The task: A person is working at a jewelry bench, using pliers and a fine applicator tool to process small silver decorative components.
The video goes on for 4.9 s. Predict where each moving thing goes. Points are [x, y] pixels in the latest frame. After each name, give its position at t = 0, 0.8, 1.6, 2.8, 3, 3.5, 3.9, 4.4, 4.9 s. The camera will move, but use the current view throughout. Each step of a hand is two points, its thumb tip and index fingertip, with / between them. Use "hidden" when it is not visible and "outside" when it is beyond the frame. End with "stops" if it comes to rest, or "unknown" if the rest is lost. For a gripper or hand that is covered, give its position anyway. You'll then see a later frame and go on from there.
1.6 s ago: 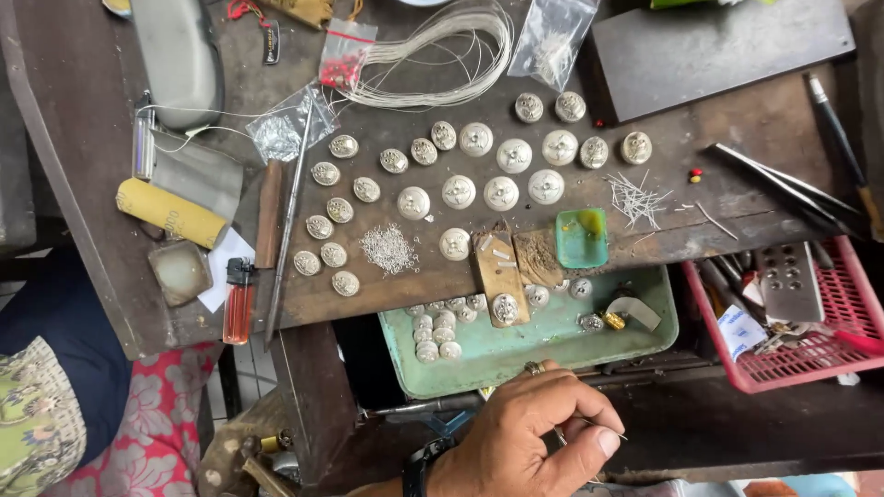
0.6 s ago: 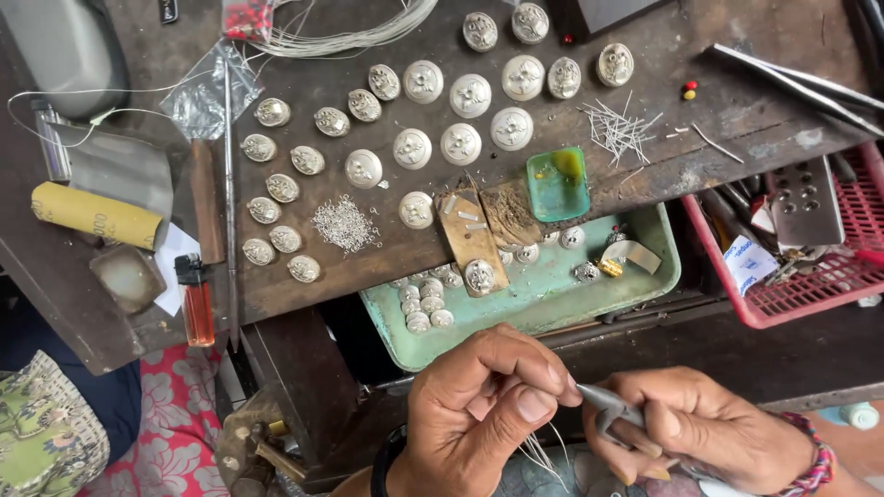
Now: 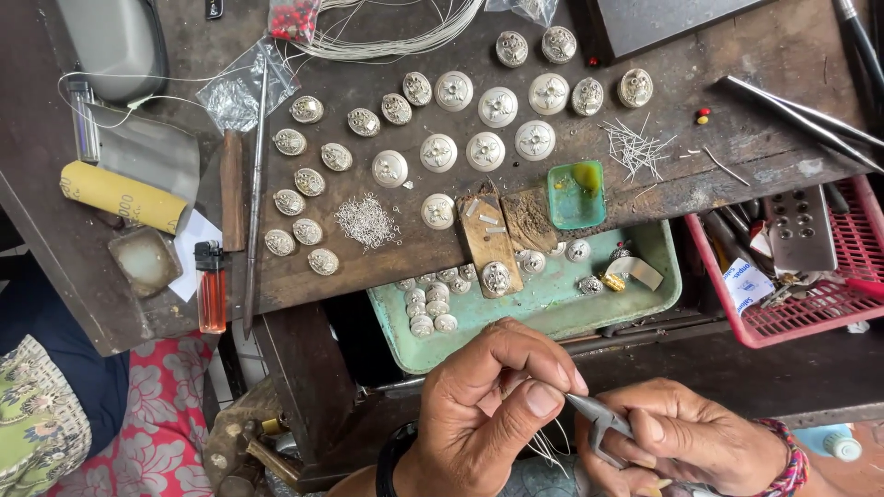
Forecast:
silver metal pliers: [608, 420] [598, 415] [595, 399] [608, 406] [603, 407] [603, 378] [597, 379] [593, 381] [588, 399]
small coil of thin silver wire: [547, 445] [540, 445] [505, 450] [520, 469] [517, 471] [521, 448] stops
left hand: [547, 385]/[559, 384] [538, 386]/[549, 383] [530, 396]/[537, 389] [544, 407]/[545, 400] [544, 411]/[539, 399] [521, 394]/[514, 388] [526, 389]/[528, 381] stops
right hand: [639, 423]/[655, 458] [628, 420]/[646, 455] [615, 425]/[622, 417] [633, 432]/[641, 431] [620, 432]/[631, 436] [597, 408]/[620, 388] [588, 397]/[619, 380] [587, 404]/[613, 388] [600, 425]/[585, 430]

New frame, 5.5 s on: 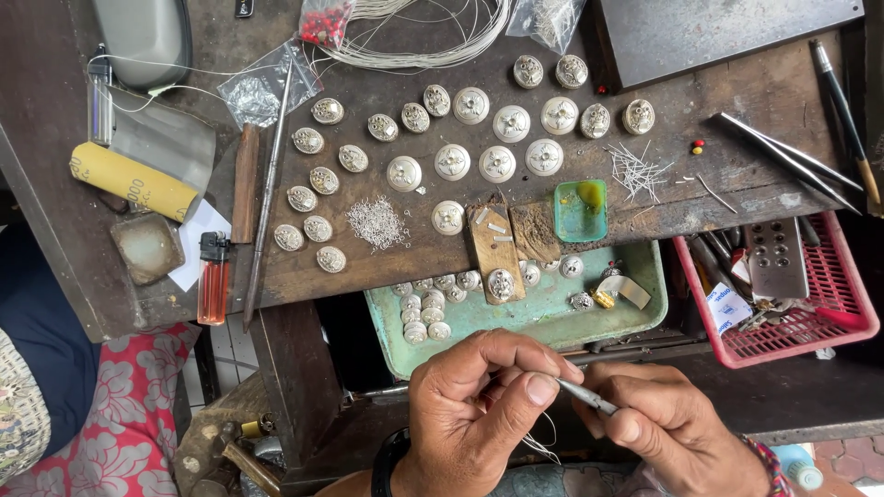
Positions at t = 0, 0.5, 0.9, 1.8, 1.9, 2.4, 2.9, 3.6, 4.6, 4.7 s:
silver metal pliers: [598, 402] [596, 390] [610, 408] [604, 405] [608, 408] [606, 405] [594, 401] [627, 398] [575, 381] [584, 382]
small coil of thin silver wire: [540, 442] [541, 435] [537, 443] [538, 444] [539, 446] [548, 443] [553, 443] [561, 430] [516, 430] [514, 429]
left hand: [549, 378]/[552, 377] [546, 382]/[548, 376] [556, 382]/[564, 382] [554, 379]/[564, 381] [557, 383]/[566, 383] [562, 384]/[564, 382] [558, 391]/[557, 385] [577, 383]/[596, 370] [518, 375]/[555, 348] [517, 376]/[547, 346]
right hand: [616, 422]/[626, 446] [601, 415]/[609, 403] [639, 420]/[632, 476] [636, 419]/[618, 475] [641, 418]/[613, 484] [622, 422]/[634, 445] [608, 424]/[616, 431] [662, 413]/[671, 434] [575, 404]/[595, 411] [595, 411]/[606, 407]

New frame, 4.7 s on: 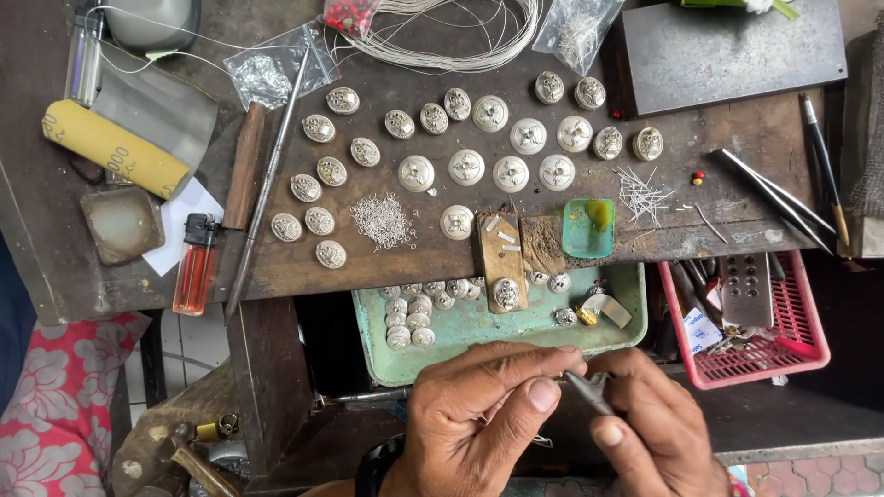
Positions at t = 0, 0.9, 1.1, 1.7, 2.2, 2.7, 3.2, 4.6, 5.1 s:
silver metal pliers: [591, 395] [606, 397] [606, 397] [611, 396] [585, 396] [575, 391] [606, 390] stops
small coil of thin silver wire: [541, 440] [502, 410] [503, 409] [548, 443] [533, 446] [527, 439] [517, 438] [524, 402] [568, 429]
left hand: [547, 385]/[573, 357] [559, 380]/[584, 369] [559, 380]/[583, 370] [558, 385]/[587, 372] [537, 382]/[565, 364] [530, 376]/[559, 355] [540, 378]/[560, 361] [578, 370]/[591, 367] [580, 373]/[593, 365]
right hand: [605, 424]/[609, 421] [638, 424]/[626, 407] [638, 424]/[627, 407] [633, 419]/[625, 406] [595, 420]/[594, 416] [581, 415]/[578, 412] [629, 427]/[611, 406] [642, 420]/[628, 410] [639, 420]/[628, 412]

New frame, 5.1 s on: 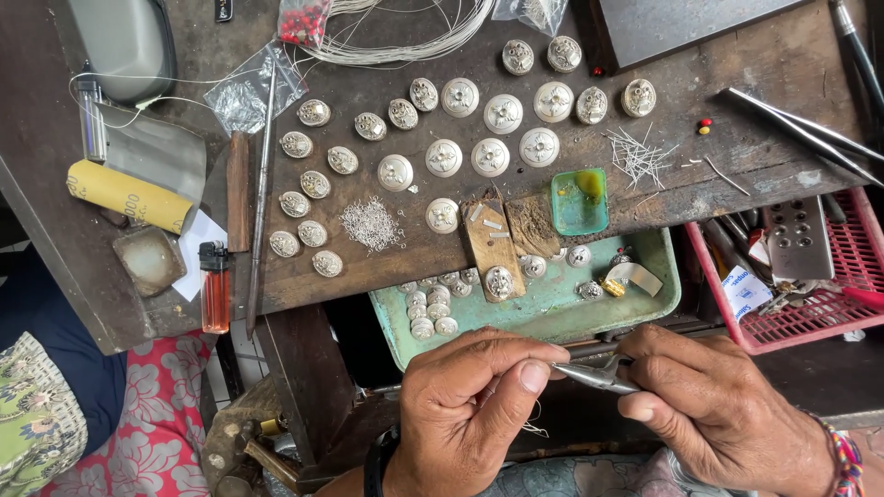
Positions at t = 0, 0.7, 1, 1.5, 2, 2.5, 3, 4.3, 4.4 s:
silver metal pliers: [602, 378] [586, 376] [582, 376] [580, 374] [581, 369] [579, 367] [586, 371] [738, 361] outside
small coil of thin silver wire: [532, 422] [536, 419] [537, 420] [538, 422] [537, 418] [534, 412] [523, 413] [550, 413] [564, 423]
left hand: [540, 366]/[562, 354] [532, 362]/[556, 342] [530, 361]/[554, 341] [531, 362]/[553, 343] [532, 359]/[555, 339] [530, 356]/[552, 335] [525, 356]/[544, 343] [533, 359]/[550, 342] [561, 374]/[574, 352]
right hand: [633, 403]/[629, 393] [608, 404]/[620, 410] [603, 403]/[615, 411] [598, 402]/[616, 414] [595, 396]/[612, 408] [594, 395]/[619, 413] [610, 399]/[616, 398] [779, 402]/[746, 384] outside

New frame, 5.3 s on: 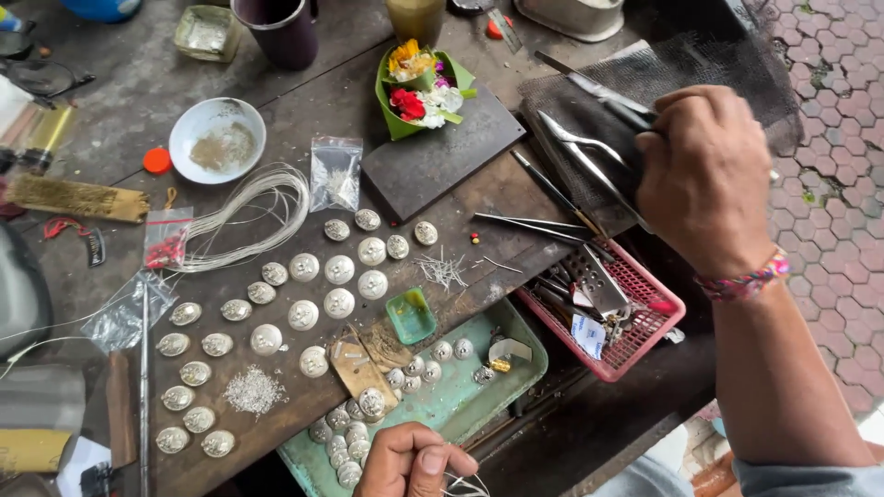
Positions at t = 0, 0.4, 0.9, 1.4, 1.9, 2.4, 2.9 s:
small coil of thin silver wire: [464, 485] [430, 491] outside outside [380, 496] [402, 491] outside
black-handled cutting snips: [628, 113] [522, 260] [352, 493] [357, 482] [376, 472] [417, 433] [377, 464]
left hand: [436, 444]/[444, 446] [356, 478]/[356, 486] outside [286, 489]/outside [295, 482]/[291, 492] [321, 479]/[324, 493] [374, 466]/[373, 489]
right hand: [649, 136]/[663, 127] [602, 283]/[587, 253] outside outside [406, 492]/[432, 496] [408, 443]/[458, 443] [418, 421]/[435, 433]

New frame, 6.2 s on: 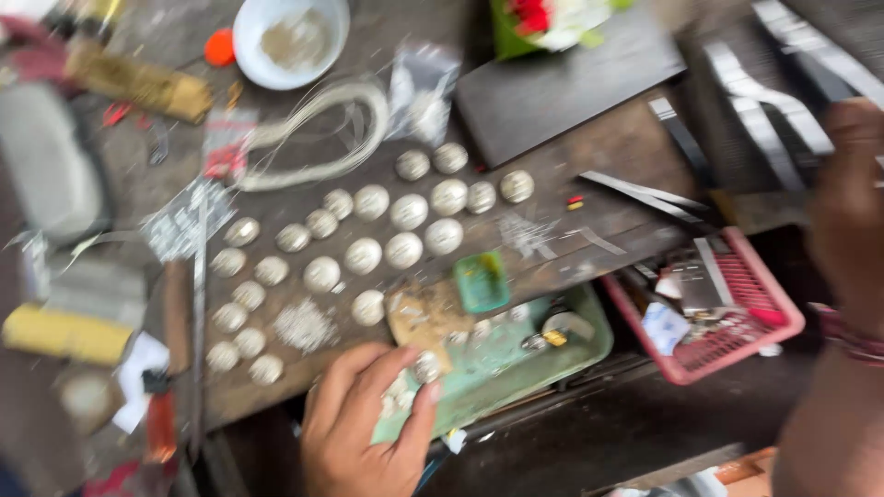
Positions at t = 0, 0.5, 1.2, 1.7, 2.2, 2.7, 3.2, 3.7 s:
oval silver ornament: [427, 367] [459, 368] [457, 372] [455, 375] stops
thin black-handled applicator brush: [688, 152] [688, 152] [845, 141] [791, 243] [639, 286] [555, 292] [657, 129] [651, 299]
tiny yellow bead: [575, 206] [575, 206] [575, 206] [575, 206] [575, 206] [569, 183] [562, 156] [542, 157]
left hand: [429, 373]/[415, 354] [475, 392]/[471, 346] [466, 397]/[449, 359] [466, 396]/[442, 357] [452, 400]/[430, 361] [465, 405]/[441, 365] [465, 407]/[441, 366] [458, 402]/[432, 364]

